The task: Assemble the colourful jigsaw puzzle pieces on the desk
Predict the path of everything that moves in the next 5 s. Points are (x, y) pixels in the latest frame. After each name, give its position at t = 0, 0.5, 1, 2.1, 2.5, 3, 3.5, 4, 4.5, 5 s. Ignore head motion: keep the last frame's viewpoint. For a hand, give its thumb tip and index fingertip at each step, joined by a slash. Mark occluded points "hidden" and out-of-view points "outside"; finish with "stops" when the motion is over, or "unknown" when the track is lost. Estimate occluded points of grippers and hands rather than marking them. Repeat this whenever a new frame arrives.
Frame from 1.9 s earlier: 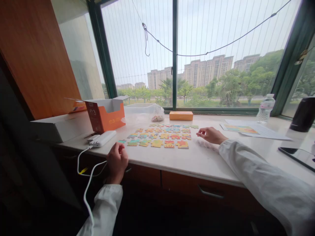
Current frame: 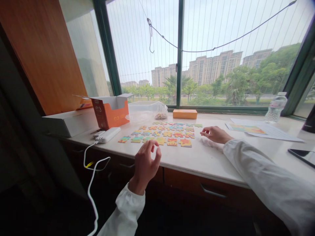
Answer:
green jigsaw piece: (156, 123) (156, 123) (156, 123) (156, 123) (156, 123) hidden hidden hidden (156, 116) (194, 121)
right hand: (201, 133)/(203, 136) (202, 133)/(203, 135) (202, 132)/(203, 134) (199, 133)/(200, 135) (195, 130)/(197, 132) (163, 121)/(164, 121) unknown

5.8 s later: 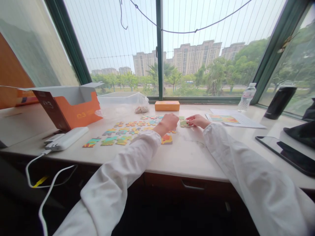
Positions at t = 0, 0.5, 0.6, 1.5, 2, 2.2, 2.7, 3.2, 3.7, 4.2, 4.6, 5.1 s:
left hand: (174, 123)/(176, 123) (175, 128)/(179, 126) (175, 128)/(178, 126) (174, 128)/(178, 128) (173, 128)/(179, 128) (174, 128)/(178, 128) (174, 128)/(178, 128) (173, 128)/(178, 128) (173, 127)/(179, 126) (173, 128)/(178, 128) (163, 120)/(169, 118) (143, 120)/(143, 117)
right hand: (185, 123)/(185, 121) (185, 123)/(185, 120) (185, 123)/(185, 121) (184, 124)/(185, 122) (183, 124)/(185, 123) (184, 126)/(185, 123) (184, 127)/(185, 124) (184, 127)/(185, 124) (184, 127)/(185, 124) (183, 126)/(185, 124) (186, 118)/(188, 120) (178, 121)/(180, 122)

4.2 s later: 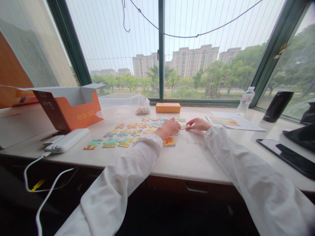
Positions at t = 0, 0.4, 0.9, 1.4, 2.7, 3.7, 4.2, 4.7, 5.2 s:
light green jigsaw piece: (146, 119) (146, 119) hidden hidden (147, 113) (193, 124) (193, 128) stops
left hand: (175, 130)/(180, 131) (165, 122)/(171, 120) (145, 122)/(145, 119) (148, 122)/(147, 119) (147, 115)/(146, 113) (183, 129)/(181, 131) (187, 132)/(184, 134) stops
right hand: (185, 128)/(187, 126) (188, 120)/(190, 122) (180, 123)/(182, 124) (153, 119)/(155, 118) (145, 111)/(147, 111) (195, 121)/(194, 121) (194, 125)/(195, 126) (192, 125)/(194, 125) (189, 129)/(189, 125)

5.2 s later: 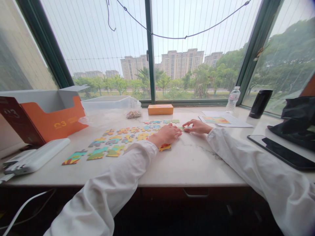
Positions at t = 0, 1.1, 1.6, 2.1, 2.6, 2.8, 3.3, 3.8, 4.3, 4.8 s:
green and red jigsaw piece: (148, 123) (148, 123) (148, 123) (148, 123) (148, 123) (147, 123) (147, 122) (147, 122) (144, 115) (174, 117)
left hand: (181, 134)/(181, 135) (180, 132)/(180, 133) (178, 132)/(177, 134) (178, 132)/(177, 132) (148, 126)/(149, 123) (146, 127)/(147, 124) (146, 127)/(146, 124) (147, 126)/(146, 122) (145, 119)/(145, 116) (175, 123)/(173, 116)
right hand: (184, 130)/(183, 127) (187, 130)/(185, 126) (185, 129)/(184, 126) (185, 127)/(184, 125) (182, 124)/(181, 124) (170, 123)/(170, 122) (146, 126)/(150, 121) (149, 126)/(150, 121) (149, 120)/(151, 113) (182, 121)/(182, 112)

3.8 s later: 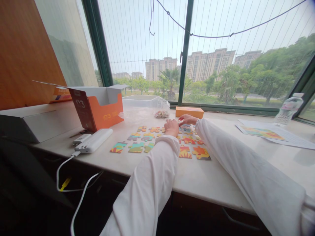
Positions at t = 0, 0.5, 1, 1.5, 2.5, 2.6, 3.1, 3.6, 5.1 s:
green and red jigsaw piece: (179, 123) (179, 115) (219, 121) (236, 129) (235, 138) (235, 138) (233, 137) (231, 137) (231, 137)
left hand: (176, 126)/(175, 122) (176, 119)/(176, 116) (213, 127)/(211, 119) (219, 133)/(218, 125) (210, 139)/(216, 141) (210, 139)/(216, 141) (206, 136)/(212, 136) (204, 136)/(203, 136) (203, 135)/(208, 135)
right hand: (177, 127)/(178, 121) (180, 120)/(181, 113) (224, 127)/(221, 116) (236, 136)/(226, 127) (240, 140)/(233, 138) (239, 140)/(233, 138) (240, 140)/(232, 132) stops

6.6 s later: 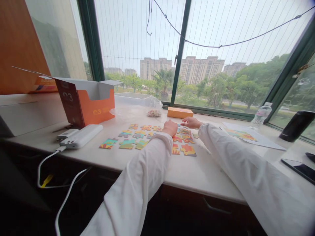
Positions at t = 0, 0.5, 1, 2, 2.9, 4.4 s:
blue jigsaw piece: (180, 124) (178, 124) (183, 119) (224, 139) stops
left hand: (174, 128)/(175, 127) (174, 127)/(174, 125) (176, 124)/(178, 121) (198, 136)/(201, 134) (197, 137)/(198, 139) (191, 133)/(188, 133)
right hand: (179, 125)/(181, 122) (176, 126)/(180, 125) (183, 122)/(186, 119) (230, 141)/(228, 138) (228, 141)/(221, 137) (229, 141)/(225, 138)

